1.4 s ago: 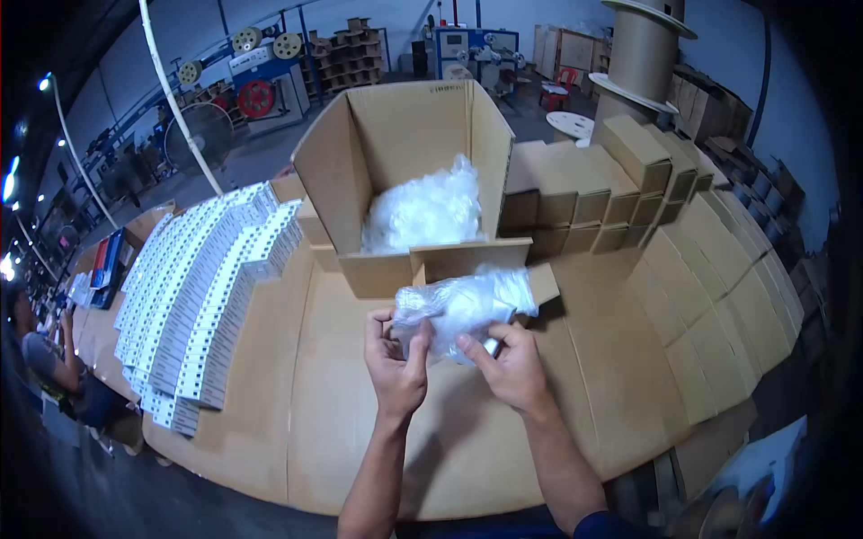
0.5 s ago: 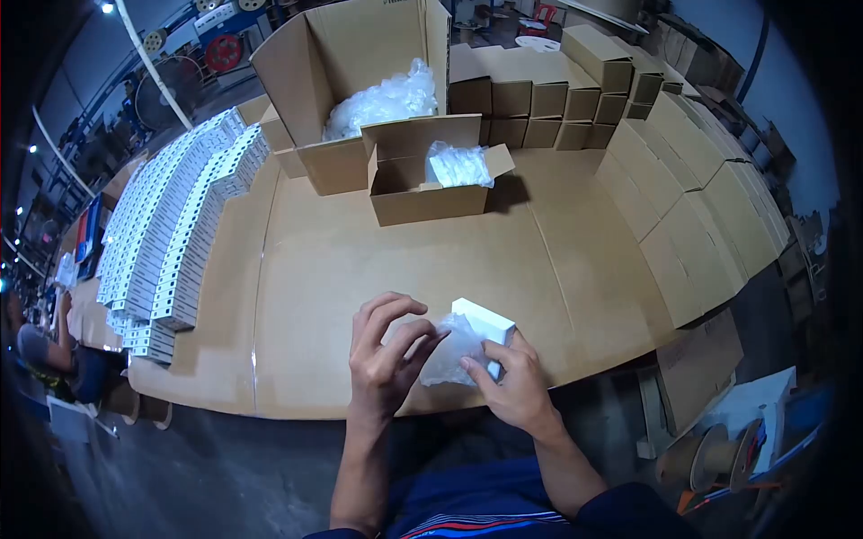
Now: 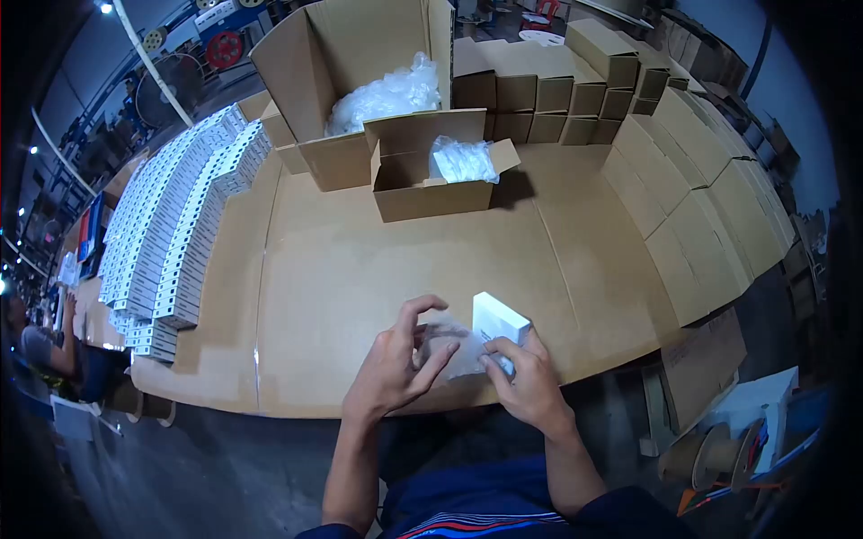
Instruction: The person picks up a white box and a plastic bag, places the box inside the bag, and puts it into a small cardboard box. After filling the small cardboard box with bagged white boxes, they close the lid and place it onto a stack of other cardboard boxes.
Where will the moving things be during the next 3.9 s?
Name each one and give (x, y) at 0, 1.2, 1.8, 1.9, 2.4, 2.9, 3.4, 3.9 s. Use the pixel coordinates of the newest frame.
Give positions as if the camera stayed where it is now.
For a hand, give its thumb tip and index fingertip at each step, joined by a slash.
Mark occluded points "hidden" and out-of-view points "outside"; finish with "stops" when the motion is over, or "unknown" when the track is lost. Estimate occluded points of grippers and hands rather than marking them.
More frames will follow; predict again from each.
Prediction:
white box: (499, 325) (510, 310) (476, 298) (484, 297) (460, 310) (445, 315) (445, 310) (450, 318)
clear plastic bag: (452, 350) (451, 331) (463, 361) (457, 362) (460, 366) (453, 366) (449, 345) (448, 321)
left hand: (444, 338)/(440, 308) (462, 354)/(447, 332) (461, 375)/(461, 350) (458, 372)/(456, 348) (463, 365)/(457, 344) (417, 339)/(433, 328) (404, 331)/(417, 308) (392, 318)/(401, 284)
right hand: (484, 360)/(488, 348) (502, 337)/(495, 326) (495, 308)/(518, 277) (502, 303)/(523, 274) (480, 311)/(463, 308) (468, 297)/(448, 281) (485, 317)/(480, 310) (465, 337)/(465, 304)

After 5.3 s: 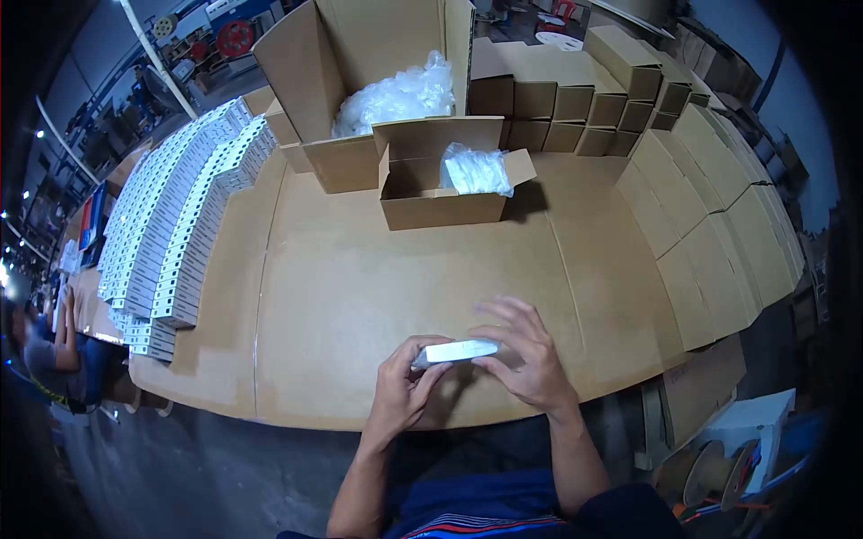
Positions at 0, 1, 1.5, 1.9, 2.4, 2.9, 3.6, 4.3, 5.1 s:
white box: (458, 353) (442, 160) (443, 178) stops
clear plastic bag: (453, 354) (440, 152) (443, 174) stops
white box: hidden hidden hidden hidden hidden (213, 122) (207, 137) (409, 50) (421, 78)
left hand: (447, 364)/(446, 345) (426, 226)/(431, 198) (423, 243)/(431, 206) (361, 235)/(361, 204) (234, 185)/(231, 170) (219, 133)/(213, 116) (209, 162)/(199, 152) (388, 99)/(387, 86) (286, 89)/(308, 90)
right hand: (480, 362)/(475, 339) (445, 167)/(455, 161) (445, 181)/(452, 180) (440, 178)/(452, 188) (273, 185)/(263, 160) (270, 146)/(252, 129) (248, 156)/(237, 121) (404, 56)/(393, 52) (408, 88)/(410, 101)

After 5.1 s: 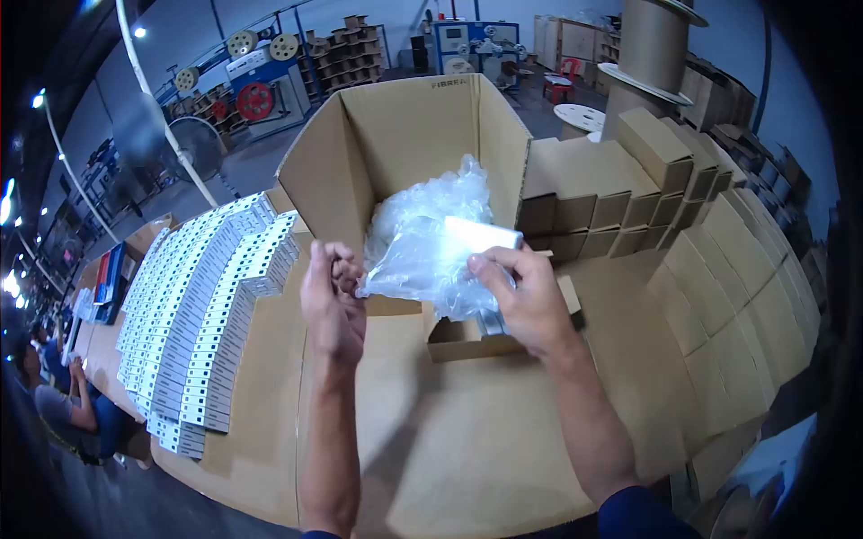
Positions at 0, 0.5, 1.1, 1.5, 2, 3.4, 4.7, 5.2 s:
white box: (481, 243) (539, 442) (543, 473) (546, 481) (543, 479) (571, 477) (543, 492) (537, 494)
clear plastic bag: (421, 267) (480, 463) (502, 499) (515, 513) (515, 511) (519, 484) (502, 508) (503, 509)
left hand: (327, 249)/(351, 249) (455, 449)/(459, 445) (429, 497)/(436, 494) (505, 500)/(503, 497) (504, 496)/(504, 498) (459, 505)/(438, 442) (508, 512)/(500, 496) (508, 512)/(498, 494)
right hand: (470, 261)/(468, 267) (519, 469)/(513, 465) (520, 503)/(519, 499) (523, 509)/(533, 500) (522, 506)/(531, 498) (551, 493)/(541, 495) (563, 490)/(584, 473) (553, 477)/(566, 462)

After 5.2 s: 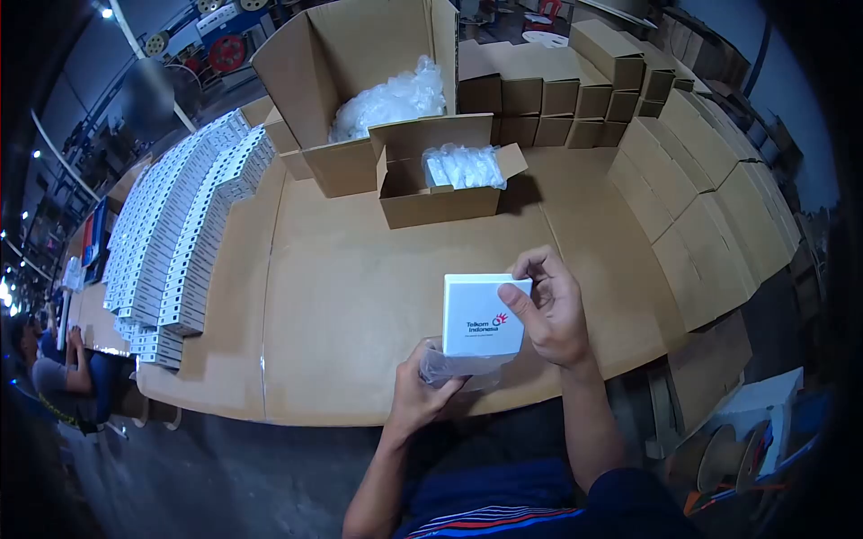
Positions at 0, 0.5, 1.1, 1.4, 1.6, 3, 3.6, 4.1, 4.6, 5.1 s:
white box: (484, 315) (493, 308) (466, 306) (453, 310) (452, 305) (439, 312) (447, 326) (461, 336) (452, 338) (468, 330)
clear plastic bag: (461, 368) (455, 362) (461, 359) (463, 360) (460, 362) (450, 351) (445, 327) (458, 337) (448, 336) (464, 331)
left hand: (467, 371)/(454, 349) (465, 368)/(449, 343) (470, 368)/(454, 345) (473, 372)/(458, 348) (470, 370)/(453, 339) (410, 339)/(424, 322) (398, 328)/(413, 296) (432, 332)/(446, 330) (412, 325)/(426, 328) (433, 342)/(416, 320)
right hand: (498, 291)/(511, 277) (504, 300)/(513, 284) (483, 301)/(465, 294) (468, 293)/(447, 290) (469, 284)/(452, 280) (479, 324)/(475, 314) (483, 332)/(482, 300) (476, 337)/(473, 323) (467, 352)/(465, 327) (478, 346)/(482, 322)

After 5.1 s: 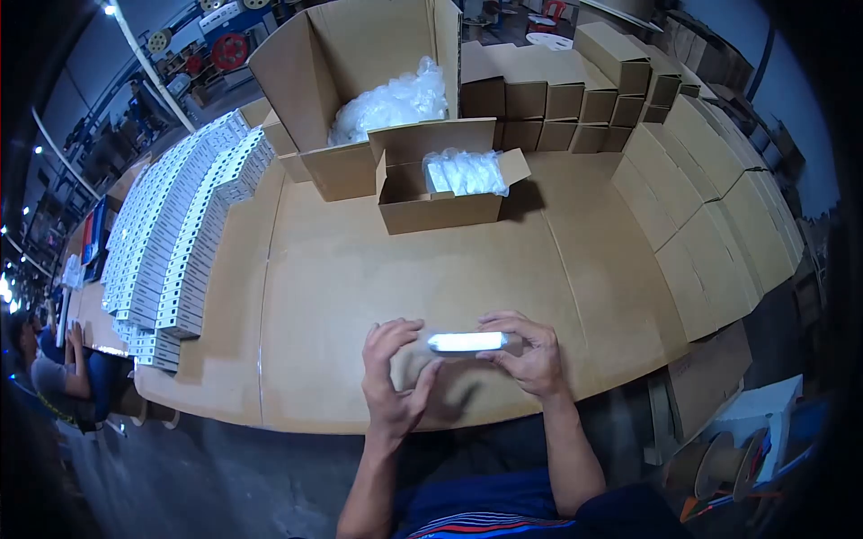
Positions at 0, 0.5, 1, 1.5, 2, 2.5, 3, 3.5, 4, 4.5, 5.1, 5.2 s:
white box: (467, 342) (454, 353) (435, 244) (411, 160) (418, 178) stops
clear plastic bag: (462, 344) (447, 356) (431, 242) (408, 154) (418, 173) stops
white box: hidden hidden hidden hidden hidden hidden hidden (211, 137) (202, 143) (222, 168) (410, 35) (412, 41)
left hand: (431, 355)/(414, 334) (443, 363)/(423, 342) (403, 277)/(386, 240) (390, 243)/(378, 195) (386, 245)/(369, 196) (333, 254)/(322, 212) (248, 210)/(240, 194) (217, 146)/(210, 130) (211, 146)/(207, 139) (234, 199)/(221, 185) (408, 115)/(417, 101) (405, 115)/(412, 104)
right hand: (476, 359)/(481, 335) (478, 367)/(486, 348) (468, 259)/(475, 241) (420, 177)/(428, 171) (425, 187)/(431, 179) (418, 191)/(430, 181) (289, 181)/(281, 163) (275, 156)/(257, 126) (274, 154)/(253, 129) (237, 160)/(240, 139) (402, 51)/(391, 40) (406, 54)/(394, 44)

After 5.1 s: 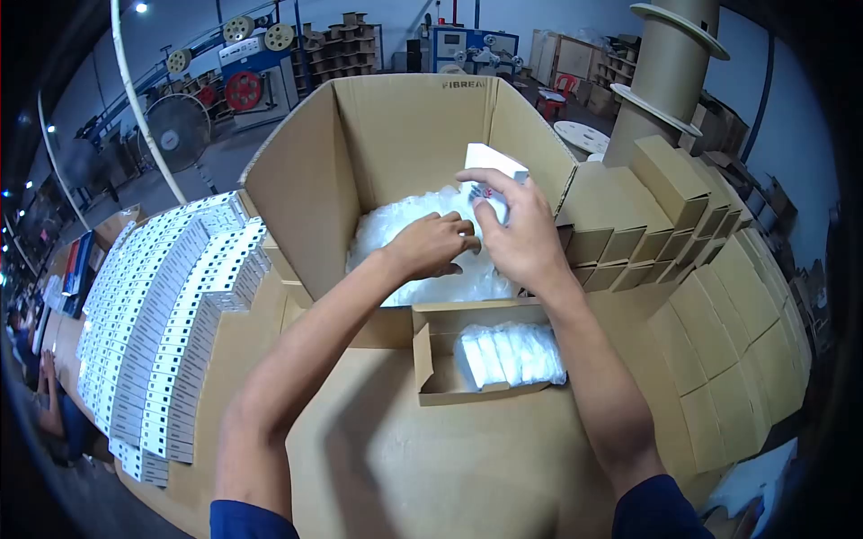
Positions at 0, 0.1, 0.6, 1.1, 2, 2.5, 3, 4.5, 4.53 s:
white box: (494, 175) (490, 179) (469, 201) (519, 434) (530, 537) (535, 537) outside outside outside
clear plastic bag: hidden (456, 253) (418, 239) (483, 497) outside outside outside outside outside
left hand: (456, 264)/(469, 247) (449, 258)/(459, 243) (379, 191)/(377, 203) (454, 504)/(416, 484) outside outside outside outside outside
right hand: (480, 200)/(464, 176) (479, 200)/(463, 178) (453, 222)/(457, 228) (511, 470)/(519, 463) outside outside outside outside outside

